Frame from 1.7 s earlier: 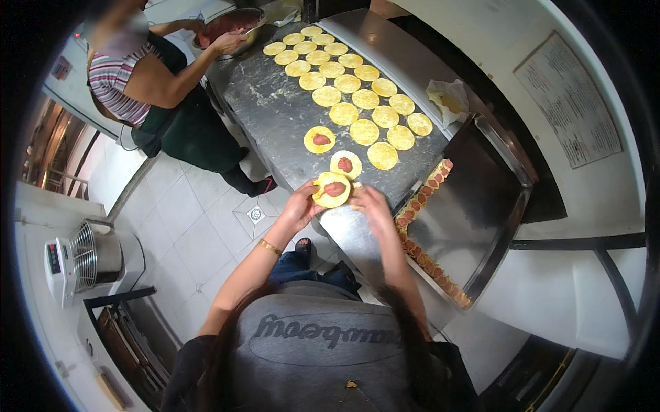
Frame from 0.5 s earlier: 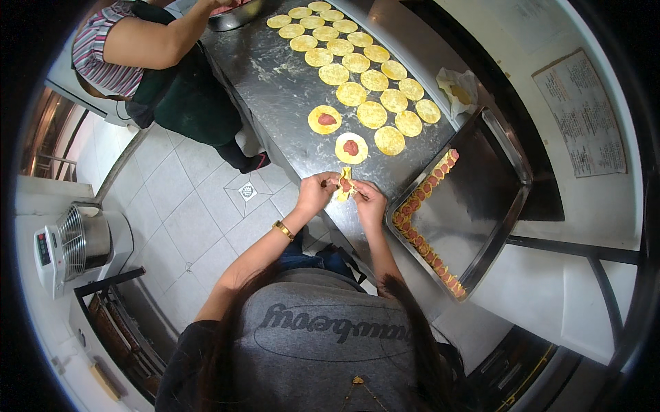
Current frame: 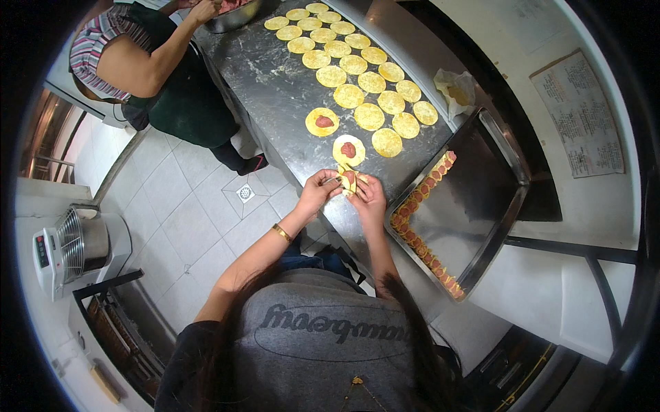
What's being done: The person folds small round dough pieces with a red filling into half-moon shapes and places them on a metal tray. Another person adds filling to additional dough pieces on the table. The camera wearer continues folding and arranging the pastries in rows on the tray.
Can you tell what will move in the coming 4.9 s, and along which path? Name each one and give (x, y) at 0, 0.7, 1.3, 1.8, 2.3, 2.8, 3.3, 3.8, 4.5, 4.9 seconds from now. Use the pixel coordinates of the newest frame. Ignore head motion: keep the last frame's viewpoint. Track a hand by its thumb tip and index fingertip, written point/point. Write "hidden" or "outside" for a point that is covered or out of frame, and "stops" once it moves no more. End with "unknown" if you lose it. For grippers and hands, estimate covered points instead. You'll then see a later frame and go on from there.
yellow dough round with red filling: (349, 180) (346, 188) (346, 201) (343, 202) (343, 204) (345, 201) (351, 203) (354, 199) (459, 162) (454, 150)
left hand: (339, 180)/(339, 174) (339, 198)/(334, 191) (335, 204)/(336, 195) (335, 209)/(331, 200) (337, 208)/(338, 191) (340, 208)/(343, 193) (345, 209)/(348, 196) (345, 203)/(345, 192) (282, 185)/(282, 178) (261, 170)/(263, 163)
right hand: (353, 187)/(359, 175) (352, 198)/(355, 180) (352, 206)/(355, 195) (347, 209)/(352, 194) (351, 208)/(349, 192) (354, 205)/(352, 193) (359, 213)/(360, 193) (356, 207)/(358, 192) (454, 162)/(462, 156) (452, 154)/(455, 143)

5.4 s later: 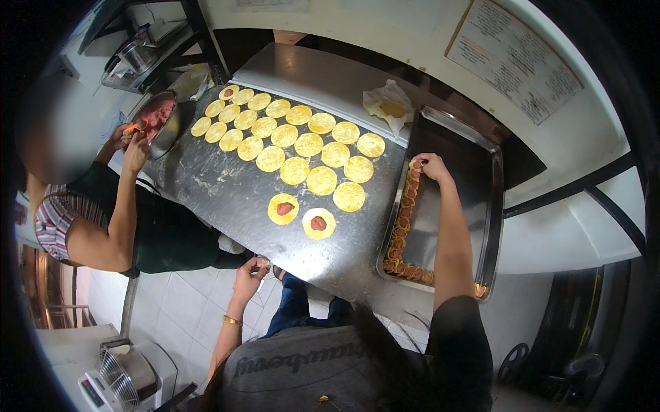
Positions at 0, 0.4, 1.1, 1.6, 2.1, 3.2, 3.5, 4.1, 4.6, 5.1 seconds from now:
yellow dough round with red filling: (417, 165) (416, 164) (413, 162) (414, 162) (415, 164) (336, 261) (335, 260) (335, 260) (432, 161) (416, 165)
left hand: (266, 270)/(266, 264) (268, 271)/(268, 266) (270, 274)/(269, 269) (266, 275)/(266, 271) (268, 276)/(268, 270) (330, 267)/(327, 255) stops
right hand: (418, 167)/(414, 160) (421, 166)/(414, 157) (412, 164)/(410, 158) (414, 158)/(413, 158) (419, 169)/(412, 160) (349, 262)/(340, 251) (344, 262)/(337, 249) (337, 263)/(333, 250) (430, 164)/(431, 154) (415, 167)/(412, 160)

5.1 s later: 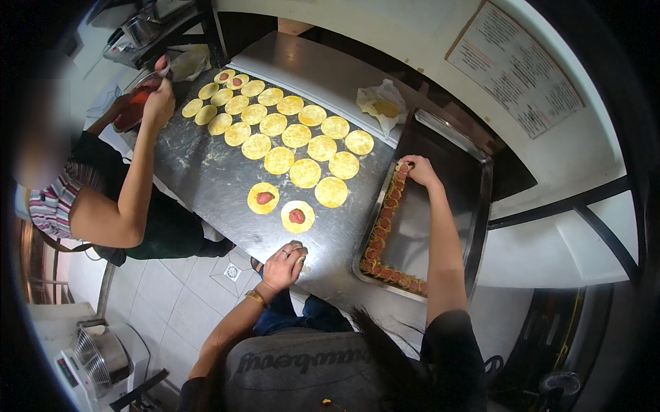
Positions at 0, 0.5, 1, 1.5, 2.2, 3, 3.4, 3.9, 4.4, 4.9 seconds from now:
left hand: (302, 260)/(304, 253) (303, 260)/(304, 252) (303, 262)/(305, 252) (301, 263)/(304, 252) (298, 259)/(301, 249) (237, 223)/(235, 217) (248, 207)/(240, 202) stops
right hand: (404, 170)/(401, 162) (407, 173)/(403, 163) (407, 168)/(402, 164) (404, 167)/(401, 160) (408, 162)/(395, 161) (388, 267)/(369, 258) (391, 251)/(377, 240) (399, 230)/(389, 213) (402, 208)/(397, 192) (403, 190)/(403, 175)

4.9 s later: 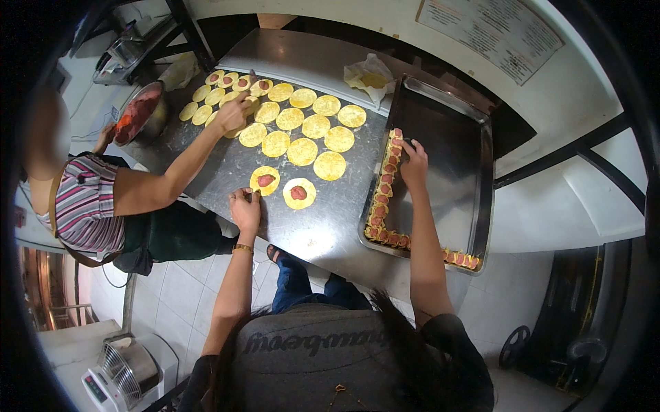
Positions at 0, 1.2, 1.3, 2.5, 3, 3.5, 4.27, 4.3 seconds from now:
yellow dough round with red filling: (265, 180) (265, 182) (266, 181) (248, 217) (255, 216) (260, 215) (266, 214) (268, 213)
left hand: (256, 193)/(248, 192) (257, 191)/(254, 191) (258, 191)/(256, 191) (250, 226)/(246, 220) (251, 228)/(248, 220) (257, 226)/(255, 218) (267, 223)/(264, 217) (269, 222)/(266, 218)
right hand: (402, 157)/(400, 143) (419, 149)/(413, 141) (410, 148)/(404, 140) (264, 215)/(250, 208) (277, 209)/(274, 202) (284, 213)/(279, 195) (280, 215)/(277, 202) (282, 214)/(279, 202)

